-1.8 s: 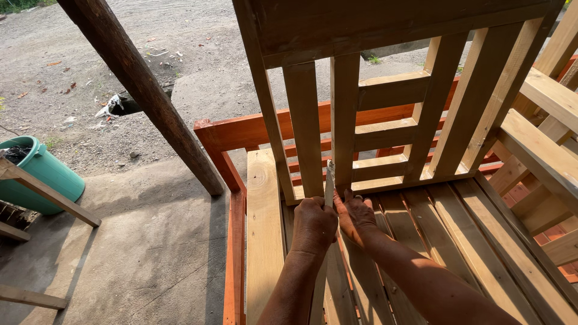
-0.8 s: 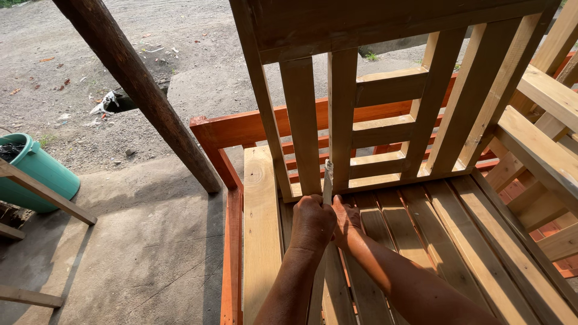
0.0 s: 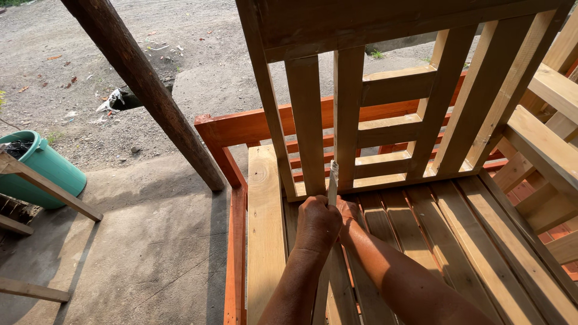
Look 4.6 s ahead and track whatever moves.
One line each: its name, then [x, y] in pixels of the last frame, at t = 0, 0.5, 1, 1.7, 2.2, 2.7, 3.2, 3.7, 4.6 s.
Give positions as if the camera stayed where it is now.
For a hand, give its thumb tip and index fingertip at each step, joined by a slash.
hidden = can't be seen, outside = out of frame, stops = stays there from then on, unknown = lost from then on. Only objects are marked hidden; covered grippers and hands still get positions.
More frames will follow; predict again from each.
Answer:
long thin wooden putty stick: [325, 264] [326, 265] [324, 265] [326, 262] [341, 189] [350, 185] [342, 246] [340, 245] [338, 252]
left hand: [330, 204]/[334, 210] [330, 206]/[335, 210] [329, 206]/[334, 210] [331, 207]/[334, 216] [347, 211]/[335, 194] [354, 212]/[340, 191] [350, 200]/[359, 193] [347, 198]/[356, 197] [344, 197]/[352, 195]
right hand: [323, 192]/[313, 193] [318, 203]/[320, 197] [324, 218]/[326, 210] [347, 202]/[349, 174] [366, 186]/[364, 163] [379, 185]/[358, 159] [375, 182]/[371, 174] [374, 174]/[364, 158] [373, 179]/[362, 172]

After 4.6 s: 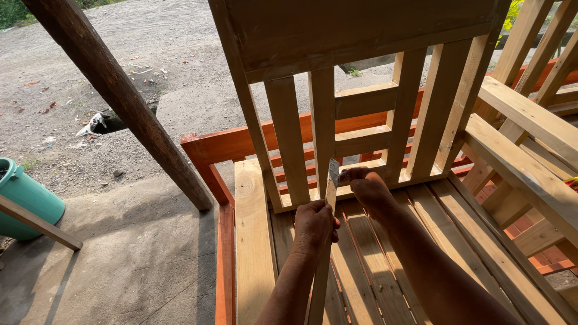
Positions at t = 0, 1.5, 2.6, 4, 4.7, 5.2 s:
long thin wooden putty stick: [324, 257] [318, 262] [309, 264] stops
left hand: [327, 204]/[335, 202] [323, 204]/[332, 211] [308, 206]/[318, 207] [308, 207]/[318, 212] stops
right hand: [353, 186]/[343, 180] [347, 185]/[333, 180] [315, 195]/[298, 205] [306, 215]/[305, 206] [307, 212]/[302, 202] [313, 215]/[313, 207]

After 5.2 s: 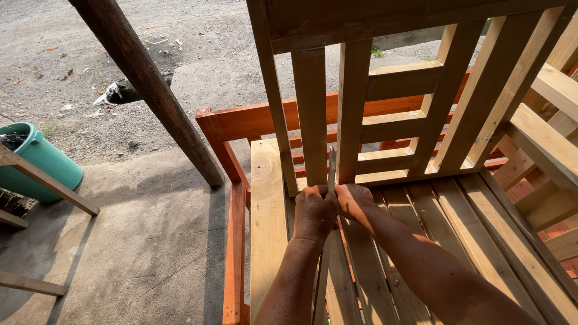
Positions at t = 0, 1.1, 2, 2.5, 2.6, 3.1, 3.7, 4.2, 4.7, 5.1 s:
long thin wooden putty stick: [325, 253] [324, 252] [325, 253] [340, 253] [357, 258] outside outside outside outside outside
left hand: [328, 194]/[340, 202] [328, 192]/[337, 199] [327, 194]/[337, 199] [352, 191]/[357, 203] [374, 189]/[378, 203] outside outside outside outside outside
right hand: [329, 201]/[329, 193] [327, 206]/[327, 191] [316, 205]/[317, 204] [374, 182]/[382, 163] [393, 173]/[403, 153] outside outside outside outside outside

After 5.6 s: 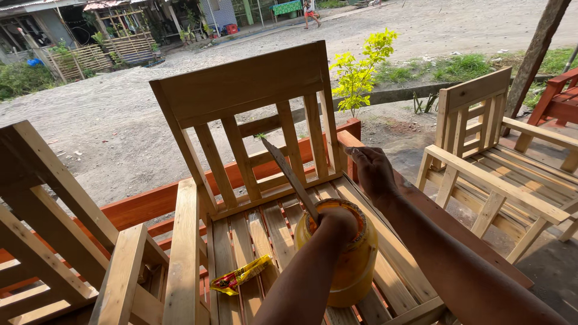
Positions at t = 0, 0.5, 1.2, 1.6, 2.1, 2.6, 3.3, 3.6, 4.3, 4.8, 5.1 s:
long thin wooden putty stick: [297, 188] [283, 187] [238, 193] [206, 236] [193, 250] [193, 241] [191, 214] [191, 218] [194, 232] [195, 224] [190, 225]
left hand: [348, 229]/[345, 223] [345, 229]/[341, 226] [319, 208]/[316, 208] [286, 226]/[282, 229] [279, 231]/[275, 235] [281, 225]/[277, 230] [280, 214]/[275, 219] [281, 215]/[275, 221] [281, 216]/[278, 225] [283, 214]/[279, 222] [280, 211]/[276, 219]
right hand: [355, 151]/[349, 152] [348, 149]/[338, 150] [334, 152]/[325, 154] [323, 157]/[313, 158] [321, 164]/[311, 166] [326, 163]/[315, 165] [338, 166]/[330, 167] [346, 174]/[337, 174] [356, 187]/[347, 188] stops

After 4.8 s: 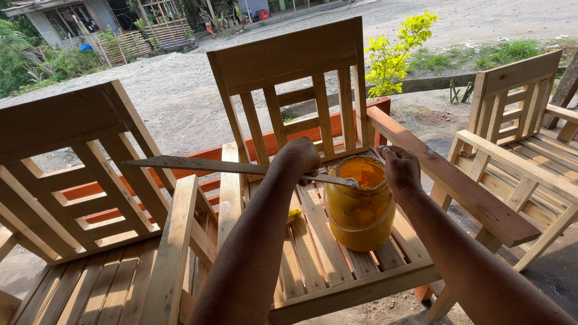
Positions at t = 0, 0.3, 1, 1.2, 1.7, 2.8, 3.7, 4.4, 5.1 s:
long thin wooden putty stick: [244, 169] [240, 169] [234, 167] [235, 178] [233, 185] [252, 185] [262, 190] [256, 206] [237, 214]
left hand: [316, 166]/[313, 173] [314, 163]/[310, 170] [311, 158]/[308, 166] [309, 168]/[306, 176] [307, 172]/[303, 180] [320, 143]/[316, 156] [328, 146]/[326, 154] [321, 151]/[321, 157] [305, 170]/[301, 179]
right hand: [382, 147]/[377, 149] [382, 147]/[376, 149] [382, 149]/[374, 150] [379, 149]/[373, 151] [383, 156]/[375, 157] [382, 145]/[367, 149] [387, 135]/[370, 136] [371, 159]/[356, 130] [346, 183]/[341, 170]

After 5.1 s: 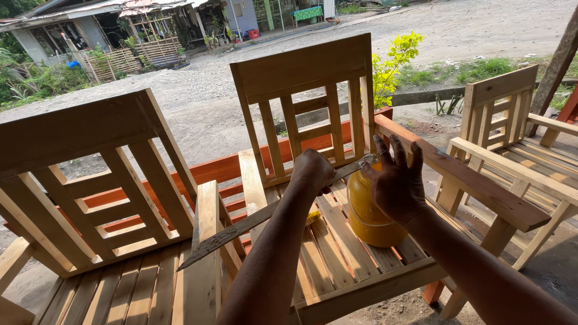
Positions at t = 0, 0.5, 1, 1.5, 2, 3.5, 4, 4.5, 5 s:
long thin wooden putty stick: [269, 212] [268, 222] [257, 252] [259, 244] [194, 282] outside [56, 321] outside outside
left hand: [333, 169]/[329, 177] [339, 166]/[337, 178] [341, 164]/[342, 172] [338, 169]/[339, 176] [297, 186]/[297, 192] [218, 219]/[220, 226] [168, 227]/[168, 232] [131, 246]/[130, 250] [115, 250]/[119, 253]
right hand: [375, 179]/[368, 168] [387, 178]/[368, 159] [391, 166]/[388, 151] [389, 161]/[385, 147] [352, 193]/[335, 156] [289, 239]/[266, 209] [234, 229]/[229, 196] [183, 250]/[182, 216] [171, 252]/[167, 234]

